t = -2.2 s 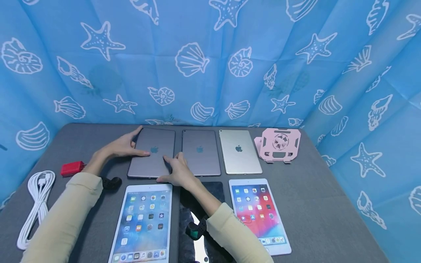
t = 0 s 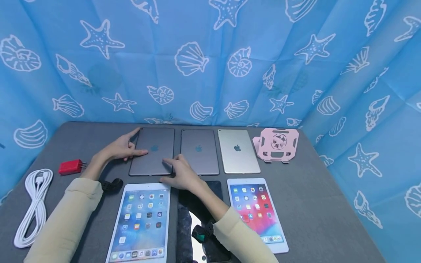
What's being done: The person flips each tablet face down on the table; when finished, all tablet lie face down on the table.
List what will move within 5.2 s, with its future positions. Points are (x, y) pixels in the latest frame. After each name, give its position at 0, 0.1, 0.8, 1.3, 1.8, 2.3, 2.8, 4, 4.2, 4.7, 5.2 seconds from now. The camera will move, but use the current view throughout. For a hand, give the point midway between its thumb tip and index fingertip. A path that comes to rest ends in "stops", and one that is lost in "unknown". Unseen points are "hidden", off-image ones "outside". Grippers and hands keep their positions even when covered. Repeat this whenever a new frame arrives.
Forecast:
left hand: (147, 139) (147, 138) (162, 145) (206, 179) (226, 191) (235, 194) (239, 190) (240, 189) (240, 190) (241, 189) (243, 189)
right hand: (166, 169) (168, 171) (214, 192) (249, 213) (275, 231) (277, 243) (277, 241) (280, 236) (279, 236) (281, 235) (282, 232)

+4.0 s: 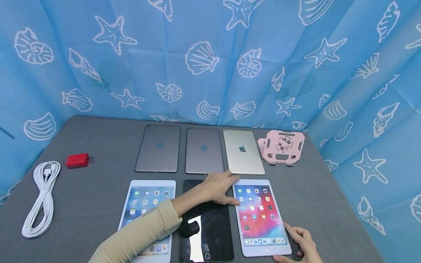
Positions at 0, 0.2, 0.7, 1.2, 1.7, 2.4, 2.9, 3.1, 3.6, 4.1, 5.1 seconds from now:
gold tablet with white front: (261, 215) (260, 215) (263, 214) (266, 212) (274, 213) (280, 210) (270, 207) (266, 206) (262, 206) (259, 206) (257, 210)
left hand: (245, 190) (245, 191) (246, 190) (248, 190) (256, 192) (274, 188) (274, 172) (272, 171) (265, 174) (262, 175) (248, 182)
right hand: (283, 238) (283, 238) (284, 237) (286, 234) (295, 234) (294, 232) (275, 232) (271, 232) (268, 234) stops

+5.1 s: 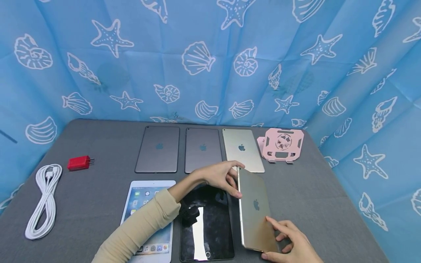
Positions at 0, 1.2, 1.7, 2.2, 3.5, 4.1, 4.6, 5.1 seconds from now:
left hand: (247, 180) (246, 187) (245, 188) (246, 188) (246, 191) (219, 184) (196, 179) (196, 188)
right hand: (269, 234) (275, 232) (277, 231) (278, 232) (279, 221) (269, 220) (262, 221) (238, 233)

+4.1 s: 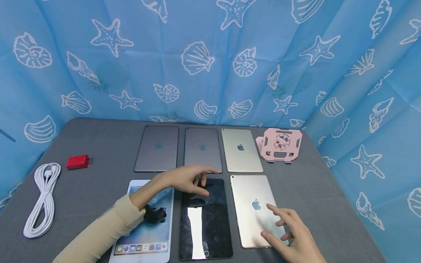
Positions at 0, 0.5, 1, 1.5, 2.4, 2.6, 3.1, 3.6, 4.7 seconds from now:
left hand: (218, 184) (195, 178) (195, 187) (195, 190) (196, 193) (196, 193) (197, 193) (197, 194) (201, 192)
right hand: (267, 219) (260, 220) (237, 232) (229, 241) (228, 239) (228, 239) (229, 238) (229, 237) (232, 232)

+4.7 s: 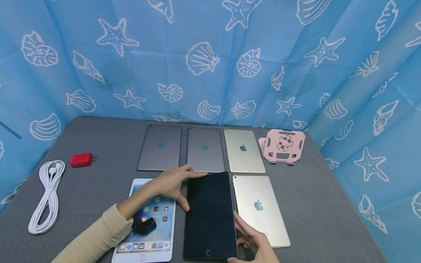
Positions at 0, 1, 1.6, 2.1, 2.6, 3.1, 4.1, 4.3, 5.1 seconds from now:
space gray tablet with black front: (210, 215) (225, 209) (229, 208) (229, 208) (220, 206) (217, 206) (208, 210) (208, 210) (207, 213)
left hand: (203, 192) (220, 189) (227, 189) (226, 181) (229, 169) (224, 172) (208, 176) (205, 178) (201, 183)
right hand: (234, 232) (244, 226) (242, 227) (236, 226) (224, 230) (220, 230) (217, 234) (217, 236) (217, 239)

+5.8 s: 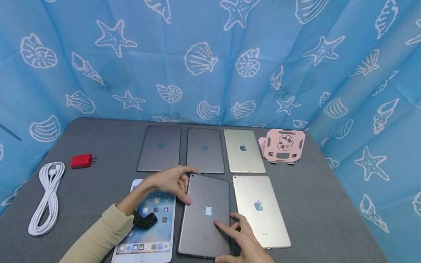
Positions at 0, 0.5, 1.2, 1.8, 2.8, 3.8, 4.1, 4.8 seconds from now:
left hand: (200, 187) (200, 189) (200, 190) (199, 191) (200, 190) (192, 188) (173, 185) (145, 183)
right hand: (218, 240) (219, 240) (219, 241) (219, 239) (220, 237) (212, 236) (202, 238) (182, 245)

